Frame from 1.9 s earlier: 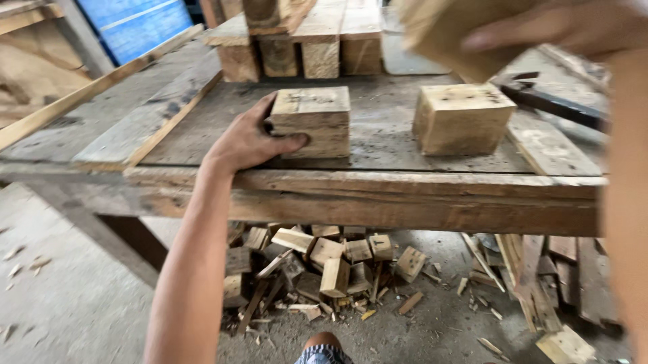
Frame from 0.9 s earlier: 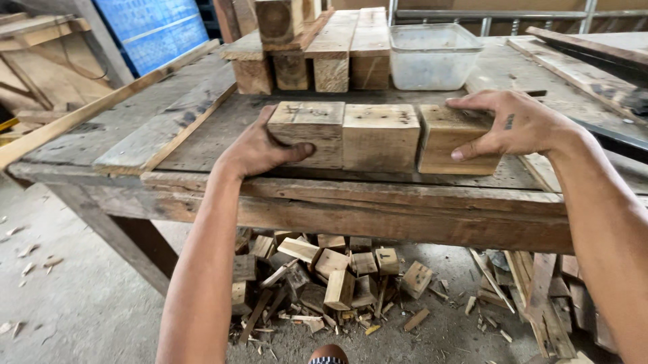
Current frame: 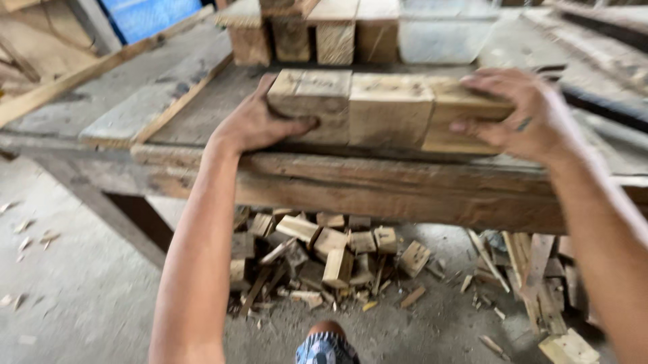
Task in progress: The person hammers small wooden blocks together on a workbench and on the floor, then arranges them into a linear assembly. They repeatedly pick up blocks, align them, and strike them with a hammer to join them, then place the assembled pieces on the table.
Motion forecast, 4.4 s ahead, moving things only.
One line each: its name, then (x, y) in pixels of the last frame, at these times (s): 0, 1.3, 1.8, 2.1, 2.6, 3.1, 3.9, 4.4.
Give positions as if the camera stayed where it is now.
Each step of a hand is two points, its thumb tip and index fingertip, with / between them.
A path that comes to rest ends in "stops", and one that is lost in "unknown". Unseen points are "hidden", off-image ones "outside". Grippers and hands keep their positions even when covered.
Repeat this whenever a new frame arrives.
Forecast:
grey weathered wooden block: (312, 104) (316, 104) (314, 113) (311, 134) (302, 162) (340, 165) (367, 154) (372, 157)
pale wooden block with nail holes: (390, 110) (405, 87) stops
cracked yellowish wooden block: (466, 116) (491, 94) stops
claw hammer: (597, 104) (597, 104) (597, 104) (597, 104) (588, 99) (620, 63) outside outside
left hand: (314, 130)/(283, 72) (314, 136)/(274, 55) (309, 146)/(275, 74) (303, 163)/(286, 103) (295, 191)/(277, 130) (330, 199)/(303, 139) (353, 192)/(337, 137) (354, 198)/(340, 140)
right hand: (456, 135)/(467, 89) (499, 92)/(495, 71) (503, 110)/(517, 87) unknown

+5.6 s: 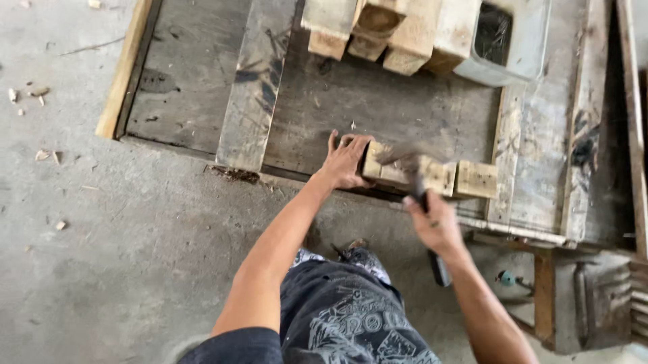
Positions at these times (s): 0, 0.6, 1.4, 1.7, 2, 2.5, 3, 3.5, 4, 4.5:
pale wooden block with nail holes: (437, 177) (437, 177) (437, 177) (437, 177) (437, 177) (437, 177) (437, 177) (420, 166) (416, 170) (413, 173)
claw hammer: (420, 197) (447, 198) (570, 215) (442, 210) (480, 215) (449, 198) (443, 197) (514, 223) (540, 214) (540, 214)
left hand: (371, 189)/(370, 141) (368, 186)/(367, 137) (363, 193)/(363, 146) (362, 192)/(363, 146) (361, 192)/(360, 144) (359, 180)/(357, 131) (360, 176)/(354, 128) (385, 196)/(399, 139) (375, 193)/(388, 146) (373, 197)/(386, 150)
right hand: (407, 203)/(417, 209) (435, 206)/(444, 214) (526, 225)/(521, 222) (427, 219)/(442, 220) (463, 214)/(469, 223) (434, 207)/(449, 213) (428, 209)/(444, 215) (498, 223)/(497, 229) (440, 216)/(460, 161) (427, 201)/(446, 164)

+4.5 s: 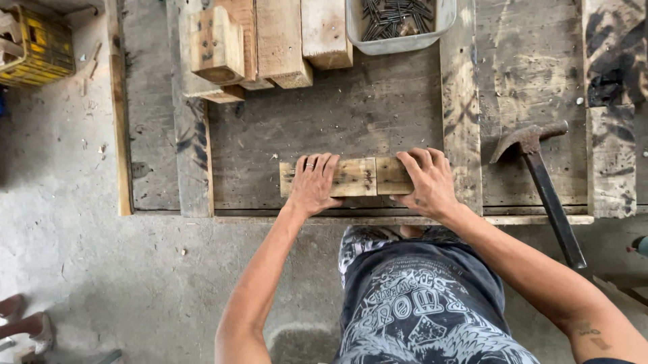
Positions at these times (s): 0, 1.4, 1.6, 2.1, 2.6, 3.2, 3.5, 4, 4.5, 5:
grey weathered wooden block: (294, 179) (309, 179) stops
cracked yellowish wooden block: (398, 175) (596, 163) (604, 183) (621, 193) (627, 213) (608, 212) (608, 207) (586, 204) (538, 212) (534, 228)
claw hammer: (544, 187) (539, 190) (524, 169) (506, 117) (504, 112) stops
left hand: (341, 205)/(335, 155) (553, 231)/(560, 228) (504, 209)/(516, 203) (476, 150)/(488, 148) (533, 220)/(541, 180) (583, 245)/(549, 180) (580, 251)/(559, 178) (542, 240)/(538, 166) (510, 274)/(506, 165) (489, 274)/(498, 175)
right hand: (396, 197)/(399, 153) (587, 194)/(626, 137) (608, 224)/(626, 161) outside/(612, 166) outside/(592, 168) (618, 200)/(596, 165) (634, 187)/(620, 163) (634, 191)/(615, 162) (516, 250)/(563, 171) (488, 248)/(539, 188)

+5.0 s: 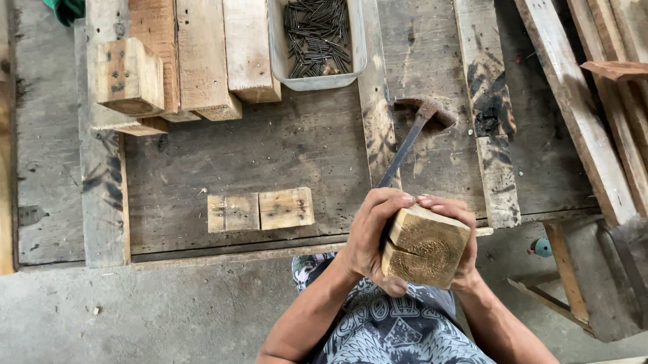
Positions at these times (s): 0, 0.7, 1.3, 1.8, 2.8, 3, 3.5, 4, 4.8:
cracked yellowish wooden block: (425, 248) (403, 210) (368, 210) (376, 198) (402, 201) (400, 203) (363, 239) (384, 237) (476, 219)
left hand: (404, 293)/(404, 200) (322, 217)/(350, 194) (287, 229)/(281, 218) (300, 227)/(292, 218) (325, 237)/(320, 224) (351, 246)/(333, 221) (352, 269)/(329, 208) (375, 265)/(359, 214) (343, 251)/(335, 229)
right hand: (405, 268)/(437, 209) (443, 204)/(403, 199) (394, 197)/(368, 201) (406, 182)/(354, 204) (436, 200)/(375, 181) (435, 213)/(387, 178) (394, 274)/(385, 195) (401, 268)/(397, 206) (504, 243)/(486, 196)

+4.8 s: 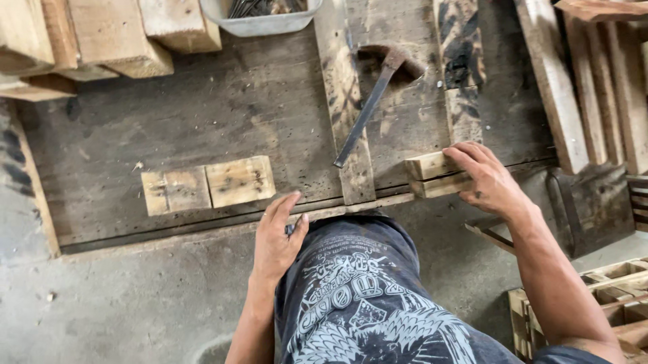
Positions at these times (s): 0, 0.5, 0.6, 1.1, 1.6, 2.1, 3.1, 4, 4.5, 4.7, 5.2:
grey weathered wooden block: (176, 190) (176, 190) (176, 190) (164, 186) (141, 192) (138, 191) (156, 192) (156, 192) (174, 187) (176, 214) (179, 214)
pale wooden block with nail holes: (240, 181) (240, 181) (246, 180) (251, 187) (235, 184) (235, 184) (241, 188) (328, 192) (321, 186) stops
cracked yellowish wooden block: (439, 174) (436, 175) (436, 175) (324, 194) (284, 176) (284, 175) (431, 172) stops
left hand: (306, 218)/(296, 195) (239, 212)/(227, 151) (237, 211)/(227, 153) (235, 208)/(238, 160) (232, 210)/(228, 157) (234, 211)/(227, 156) (235, 220)/(224, 166) (319, 221)/(319, 173) (149, 211)/(162, 151) (171, 244)/(166, 191) (183, 249)/(139, 180)
right hand: (464, 196)/(449, 150) (458, 199)/(441, 151) (457, 198)/(442, 151) (341, 213)/(330, 165) (305, 198)/(283, 149) (303, 195)/(286, 135) (447, 194)/(438, 145) (450, 198)/(451, 138) (442, 208)/(449, 194) (437, 202)/(448, 198) (434, 176)/(444, 177)

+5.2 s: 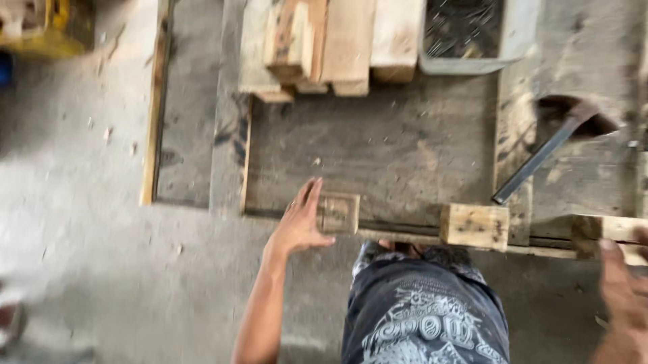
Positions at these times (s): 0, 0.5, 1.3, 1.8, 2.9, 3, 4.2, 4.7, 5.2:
grey weathered wooden block: (334, 212) (322, 206) (322, 206) (322, 206) (322, 206) (322, 206) hidden hidden hidden
cracked yellowish wooden block: (613, 239) (613, 239) (613, 239) (613, 239) (613, 239) (615, 239) (640, 238) stops
claw hammer: (544, 152) (537, 146) (583, 107) stops
flat light-brown wooden plank: hidden outside outside outside (596, 156) (521, 190) (548, 222) (578, 231) (587, 231)
left hand: (332, 242)/(317, 178) (383, 230)/(382, 201) (463, 224)/(460, 205) (475, 226)/(478, 210) (421, 241)/(414, 210) (384, 240)/(390, 200) (552, 264)/(571, 196) (551, 262)/(572, 201) (553, 264)/(576, 203)
right hand: (601, 245)/(613, 249) (497, 163)/(547, 137) outside outside outside (646, 270)/outside (619, 269)/(642, 239) (618, 269)/(636, 247) (623, 269)/(636, 251)

